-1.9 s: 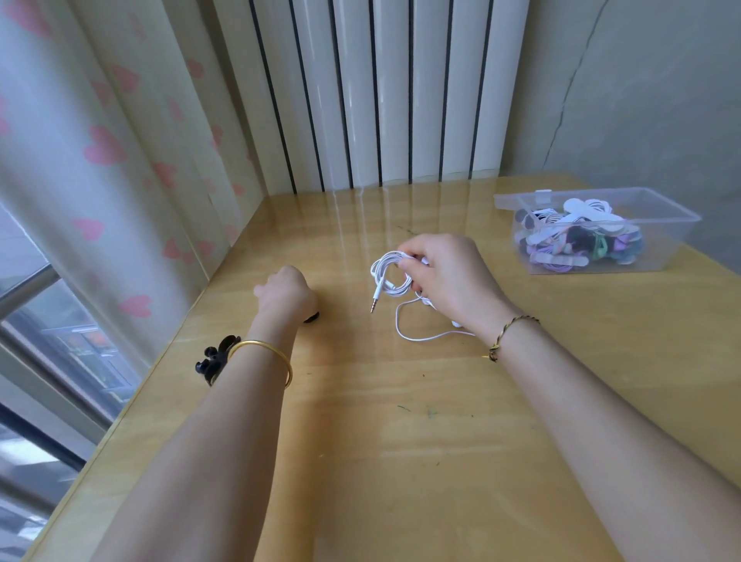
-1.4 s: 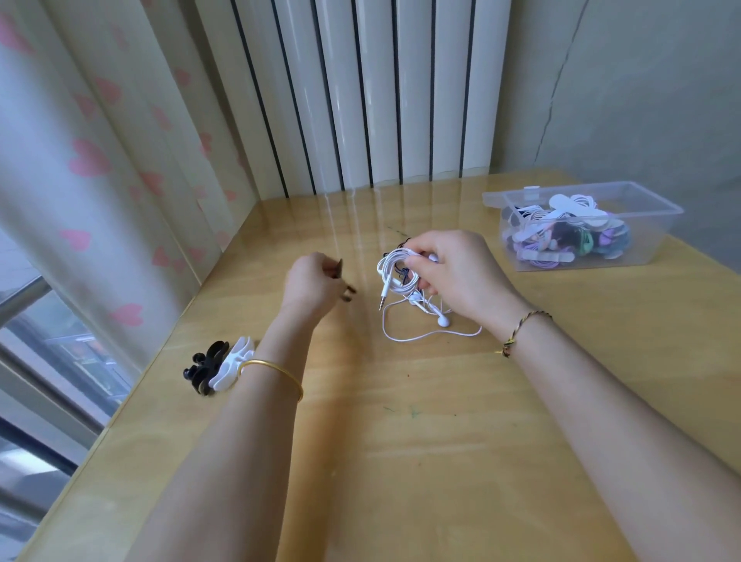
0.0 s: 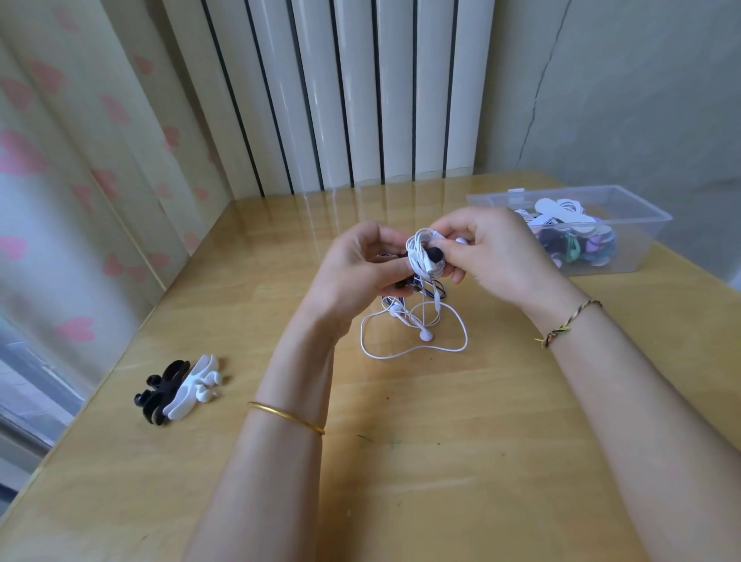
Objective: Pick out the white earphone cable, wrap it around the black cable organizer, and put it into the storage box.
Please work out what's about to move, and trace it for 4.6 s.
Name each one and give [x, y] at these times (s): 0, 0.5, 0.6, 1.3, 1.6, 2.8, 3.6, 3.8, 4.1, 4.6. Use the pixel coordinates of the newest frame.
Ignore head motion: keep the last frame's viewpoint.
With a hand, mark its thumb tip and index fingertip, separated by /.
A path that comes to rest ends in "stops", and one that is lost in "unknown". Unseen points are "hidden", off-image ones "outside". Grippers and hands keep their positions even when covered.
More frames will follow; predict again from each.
coiled white earphones: [424, 254] [425, 251] [426, 251] [420, 249] [421, 254] [417, 224] [411, 244] [412, 243] [398, 236] [414, 230]
black cable organizer: [421, 265] [421, 260] [423, 261] [411, 257] [411, 263] [414, 215] [415, 247] [410, 244] [394, 232] [416, 226]
left hand: [421, 265]/[411, 248] [416, 262]/[414, 250] [420, 263]/[415, 251] [396, 264]/[400, 222] [404, 255]/[401, 214] [385, 237]/[390, 231] [418, 263]/[410, 223] [400, 245]/[394, 232] [382, 234]/[378, 226] [403, 232]/[391, 225]
right hand: [432, 239]/[422, 242] [432, 240]/[418, 241] [437, 242]/[421, 240] [420, 238]/[409, 242] [421, 243]/[418, 230] [448, 219]/[450, 222] [430, 235]/[424, 229] [436, 235]/[431, 218] [428, 223]/[430, 228] [429, 230]/[441, 225]

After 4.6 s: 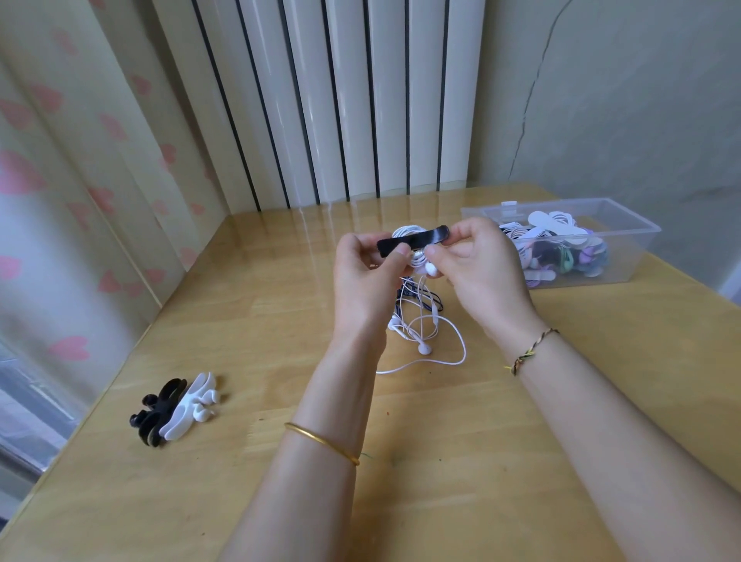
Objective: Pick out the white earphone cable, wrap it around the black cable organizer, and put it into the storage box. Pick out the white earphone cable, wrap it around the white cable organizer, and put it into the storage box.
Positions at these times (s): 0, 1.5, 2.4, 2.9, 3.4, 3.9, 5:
coiled white earphones: [411, 246] [550, 191] [542, 216] [535, 225] stops
black cable organizer: [413, 241] [546, 186] [543, 205] [542, 213] stops
white earphones with inline remote: [417, 333] [417, 333] [417, 333] [410, 330] [455, 322] [456, 341] [479, 331]
left hand: [400, 247]/[388, 240] [487, 206]/[505, 192] [431, 218]/[463, 199] [393, 320]/[407, 304] [429, 328]/[418, 317] [421, 331]/[420, 329] [447, 267]/[455, 282]
right hand: [425, 244]/[437, 240] [568, 197]/[566, 194] [579, 210]/[550, 212] [429, 319]/[433, 326] [497, 281]/[506, 286] [476, 340]/[483, 324] [513, 314]/[527, 311]

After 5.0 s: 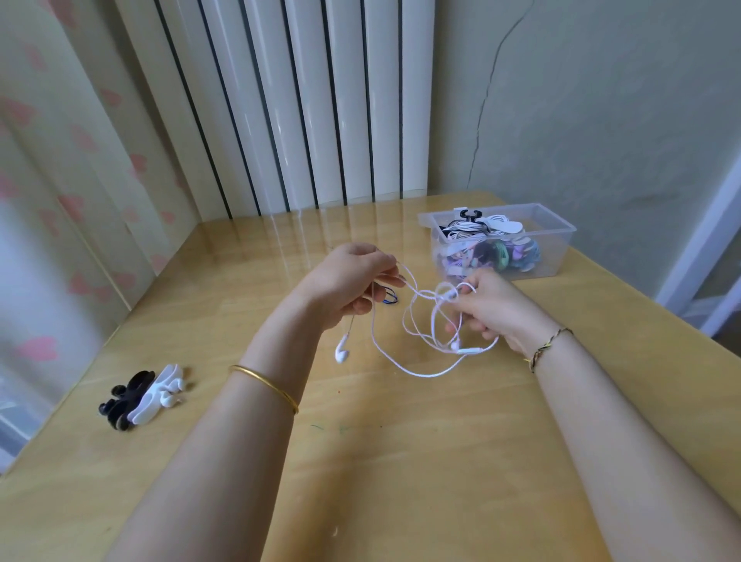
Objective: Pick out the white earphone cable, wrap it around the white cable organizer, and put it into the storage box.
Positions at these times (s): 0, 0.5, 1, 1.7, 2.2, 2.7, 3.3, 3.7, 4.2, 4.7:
white earphones with inline remote: [424, 320] [411, 319] [409, 331] [426, 327] [427, 324] [423, 322] [423, 324] [414, 320] [405, 320] [394, 313]
left hand: [387, 261]/[392, 273] [380, 267]/[386, 275] [406, 286]/[404, 289] [443, 304]/[435, 304] [433, 278]/[424, 282] [413, 298]/[427, 279] [433, 281]/[422, 284] [417, 278]/[416, 277] [404, 264]/[402, 268] [374, 248]/[375, 252]
right hand: [449, 302]/[458, 299] [448, 277]/[437, 277] [417, 279]/[415, 276] [450, 268]/[443, 241] [438, 270]/[426, 248] [434, 267]/[440, 248] [449, 259]/[465, 246] [444, 266]/[451, 248] [415, 283]/[424, 260] [434, 291]/[436, 253]

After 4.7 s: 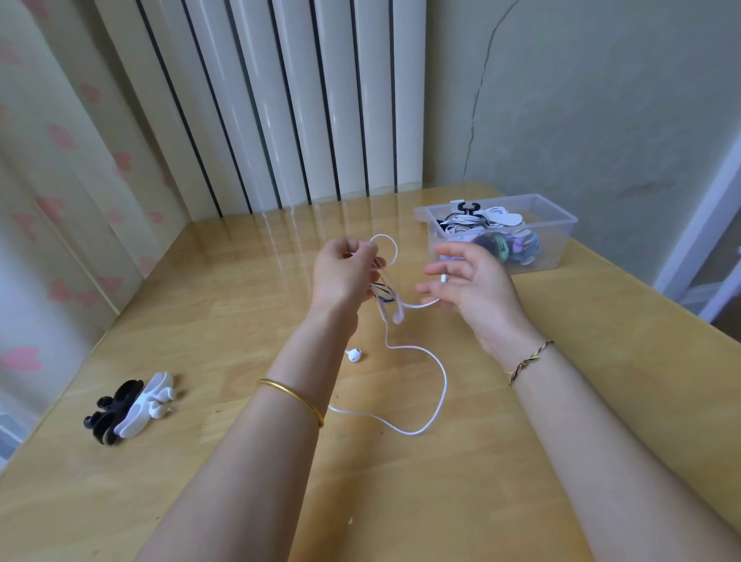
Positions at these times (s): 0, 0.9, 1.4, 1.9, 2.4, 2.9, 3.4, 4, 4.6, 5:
white earphones with inline remote: [393, 313] [396, 327] [420, 304] [429, 311] [433, 298] [421, 293] [400, 283] [412, 274] [419, 310] [428, 308]
left hand: [370, 245]/[371, 249] [378, 236]/[389, 230] [362, 274]/[364, 277] [375, 285]/[377, 284] [372, 273]/[377, 273] [337, 218]/[350, 218] [271, 206]/[307, 212] [340, 190]/[366, 223] [324, 281]/[316, 296] [302, 308]/[300, 318]
right hand: [434, 288]/[435, 249] [405, 292]/[400, 279] [477, 249]/[477, 245] [484, 283]/[480, 263] [442, 240]/[435, 252] [466, 254]/[458, 253] [477, 274]/[503, 297] [489, 252]/[506, 274] [493, 285]/[498, 288] [547, 292]/[541, 292]

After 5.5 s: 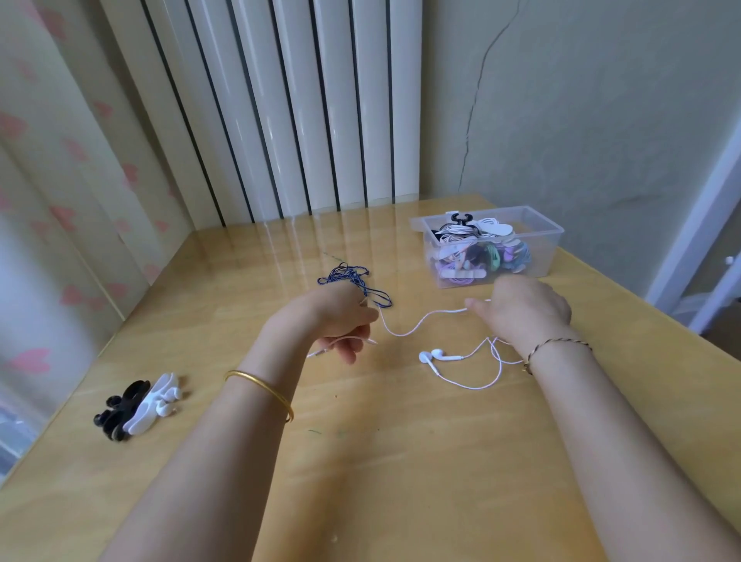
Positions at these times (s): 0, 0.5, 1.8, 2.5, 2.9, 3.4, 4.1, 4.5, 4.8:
white earphones with inline remote: [428, 324] [456, 317] [450, 334] [447, 337] [448, 334] [449, 335] [450, 336] [453, 335] [446, 334]
left hand: [366, 313]/[364, 334] [370, 296]/[372, 311] [372, 287]/[375, 305] [374, 281]/[386, 294] [367, 261]/[379, 247] [376, 272]/[391, 270] [362, 253]/[374, 246] [388, 280]/[404, 288] [371, 242]/[384, 234]
right hand: [470, 296]/[497, 307] [455, 263]/[436, 270] [431, 268]/[418, 256] [382, 271]/[373, 280] [384, 274]/[374, 285] [391, 264]/[388, 271] [377, 298]/[372, 311] [408, 255]/[409, 263] [395, 268]/[384, 278]

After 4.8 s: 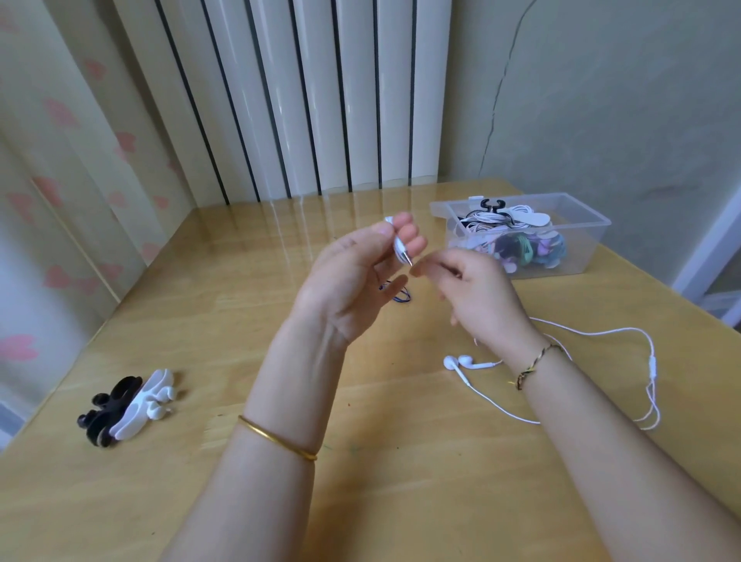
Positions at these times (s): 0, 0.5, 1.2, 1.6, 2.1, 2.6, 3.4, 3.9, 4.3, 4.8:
white earphones with inline remote: [480, 342] [478, 338] [416, 284] [392, 259] [408, 266] [421, 270] [387, 249] [414, 276] [389, 248] [408, 270]
left hand: [396, 230]/[414, 221] [411, 262]/[435, 285] [409, 259]/[432, 282] [385, 245]/[400, 235] [401, 247]/[429, 252] [407, 261]/[424, 283] [375, 247]/[403, 235] [413, 256]/[441, 273] [386, 255]/[407, 236] [404, 253]/[434, 261]
right hand: [421, 261]/[408, 272] [446, 247]/[435, 257] [436, 250]/[433, 266] [405, 297]/[403, 319] [431, 269]/[426, 292] [426, 258]/[422, 276] [405, 274]/[398, 293] [445, 251]/[437, 263] [401, 300]/[400, 323] [443, 246]/[435, 262]

